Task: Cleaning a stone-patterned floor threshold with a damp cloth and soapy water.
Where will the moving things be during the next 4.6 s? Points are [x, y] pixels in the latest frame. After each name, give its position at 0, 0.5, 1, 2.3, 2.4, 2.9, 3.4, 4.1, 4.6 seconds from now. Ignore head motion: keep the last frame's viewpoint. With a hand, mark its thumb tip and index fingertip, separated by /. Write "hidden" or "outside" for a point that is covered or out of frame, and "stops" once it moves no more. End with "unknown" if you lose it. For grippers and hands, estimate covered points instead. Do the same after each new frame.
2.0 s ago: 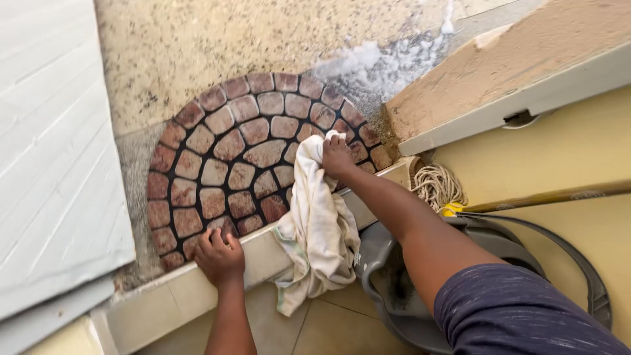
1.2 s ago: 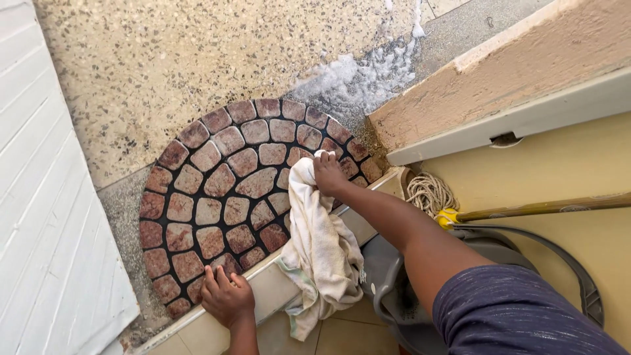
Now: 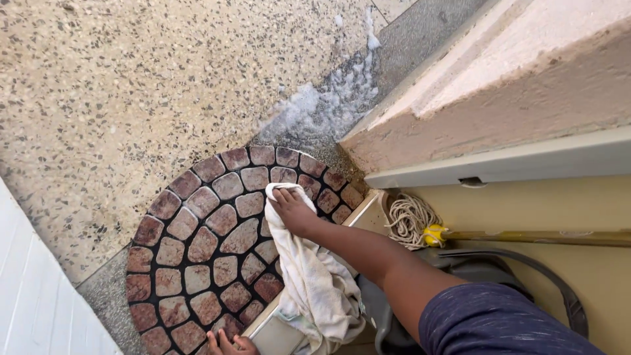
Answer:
white cloth towel: [312, 271] [306, 276] [299, 265] [294, 268] [295, 269] [292, 272] [292, 283] [279, 280] [277, 288]
left hand: [232, 336]/[218, 332] [226, 336]/[213, 331] [222, 347]/[208, 342] stops
right hand: [284, 214]/[270, 197] [300, 215]/[297, 204] [271, 204]/[266, 176] [243, 216]/[232, 199] [243, 226]/[232, 212] [217, 239]/[214, 215] [228, 256]/[221, 247] [206, 224]/[189, 205] [181, 255]/[171, 225]

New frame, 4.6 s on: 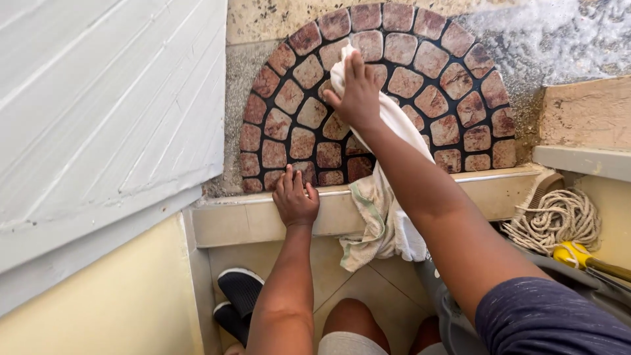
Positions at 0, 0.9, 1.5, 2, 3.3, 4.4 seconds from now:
white cloth towel: [383, 182] [406, 165] [390, 189] [397, 164] [430, 203] [407, 166]
left hand: [308, 184]/[298, 171] [309, 185]/[299, 172] [308, 186]/[300, 174] [311, 184]/[306, 170] [334, 172]/[331, 165] [322, 133]/[334, 121]
right hand: [337, 88]/[356, 53] [353, 124]/[351, 106] [335, 129]/[327, 112] [326, 141]/[323, 127] [367, 183]/[374, 168] [476, 96]/[488, 94]

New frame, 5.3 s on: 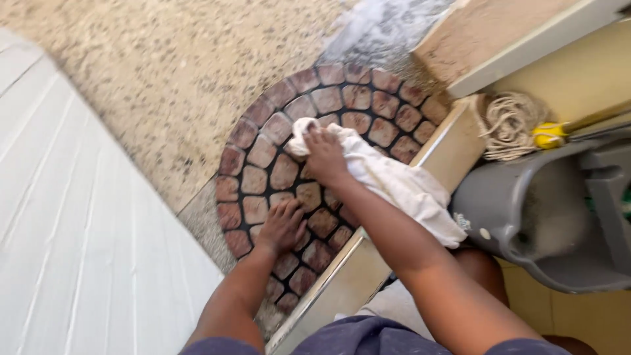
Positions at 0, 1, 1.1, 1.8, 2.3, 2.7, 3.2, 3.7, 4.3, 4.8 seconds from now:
white cloth towel: [386, 179] [383, 186] [384, 182] [382, 175] [366, 180] [382, 183] [384, 210] [360, 259] [368, 255] [371, 231]
left hand: [305, 222]/[302, 210] [300, 221]/[297, 210] [300, 221]/[298, 210] [297, 219]/[295, 206] [296, 219]/[295, 205] [298, 216]/[297, 203] [301, 219]/[300, 204] [296, 218]/[297, 198] [287, 185]/[298, 180] [296, 134]/[280, 115]
right hand: [312, 155]/[306, 135] [308, 177]/[313, 171] [296, 142]/[300, 135] [292, 131]/[299, 114] [266, 184]/[256, 185] [304, 158]/[301, 160] [336, 222]/[330, 190] [352, 213]/[355, 201] [369, 207]/[372, 187] [371, 204]/[375, 186]

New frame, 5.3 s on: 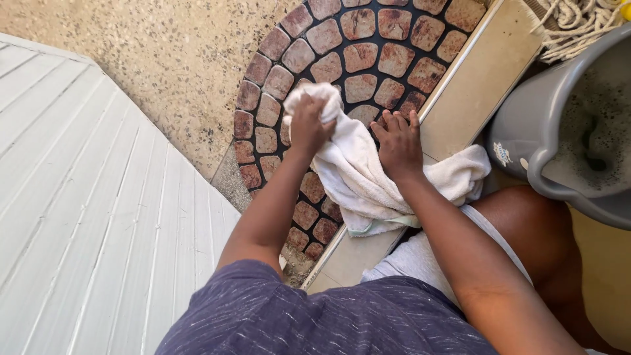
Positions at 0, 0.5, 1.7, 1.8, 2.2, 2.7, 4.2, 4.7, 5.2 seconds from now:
left hand: [333, 116]/[326, 96] [314, 87]/[308, 68] [284, 100]/[273, 96] [288, 99]/[278, 95] [297, 108]/[283, 96] [283, 120]/[272, 121] [268, 107]/[247, 97] [254, 123]/[236, 117] [263, 109]/[247, 107]
right hand: [380, 132]/[373, 122] [382, 133]/[376, 123] [374, 143]/[376, 124] [374, 143]/[375, 124] [375, 144]/[376, 125] [375, 139]/[376, 119] [377, 143]/[379, 124] [376, 140]/[378, 121] [374, 139]/[376, 120]

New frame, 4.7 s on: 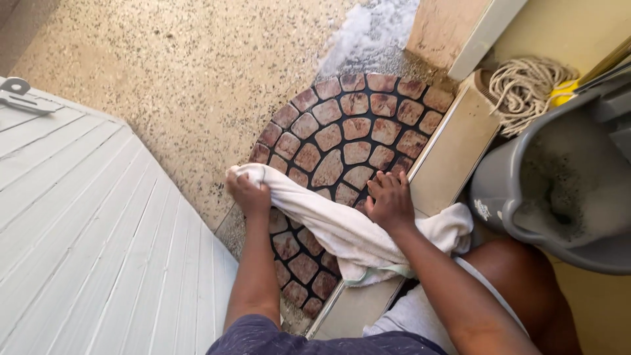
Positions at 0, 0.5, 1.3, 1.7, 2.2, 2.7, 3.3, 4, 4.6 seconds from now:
left hand: [260, 182]/[245, 176] [269, 170]/[256, 167] [272, 209]/[256, 209] [277, 157]/[265, 158] [264, 220]/[254, 226] [258, 179]/[244, 186] [265, 226]/[258, 231] [255, 209]/[254, 208] [253, 212]/[248, 203]
right hand: [368, 199]/[370, 183] [367, 198]/[368, 181] [367, 198]/[369, 181] [371, 197]/[371, 180] [368, 196]/[369, 180] [367, 196]/[369, 181] [368, 195]/[371, 181] [367, 195]/[370, 181] [313, 228]/[302, 175]

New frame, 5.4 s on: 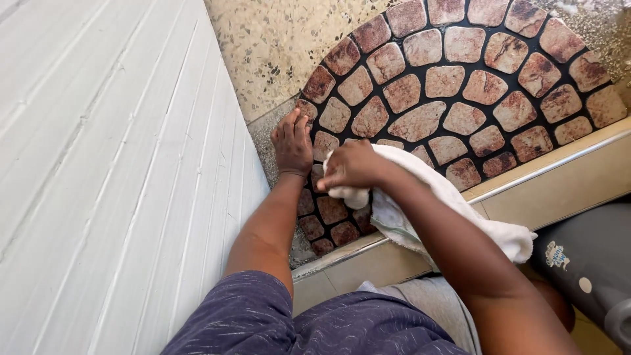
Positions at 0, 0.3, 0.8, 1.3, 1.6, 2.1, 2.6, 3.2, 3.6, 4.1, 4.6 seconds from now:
white cloth towel: [409, 205] [393, 200] stops
left hand: [307, 129]/[305, 117] [309, 128]/[305, 114] [310, 129]/[305, 115] [311, 129]/[307, 115] [310, 129]/[305, 115] [311, 129]/[306, 115] [310, 130]/[306, 117] [313, 130]/[309, 117] [316, 133]/[314, 123] stops
right hand: [326, 191]/[332, 179] [328, 95]/[335, 82] [347, 63]/[351, 69] [339, 83]/[336, 85] [343, 74]/[344, 77] [325, 91]/[334, 86] [335, 83]/[338, 82] [391, 77]/[388, 81] [630, 218]/[614, 222] outside outside

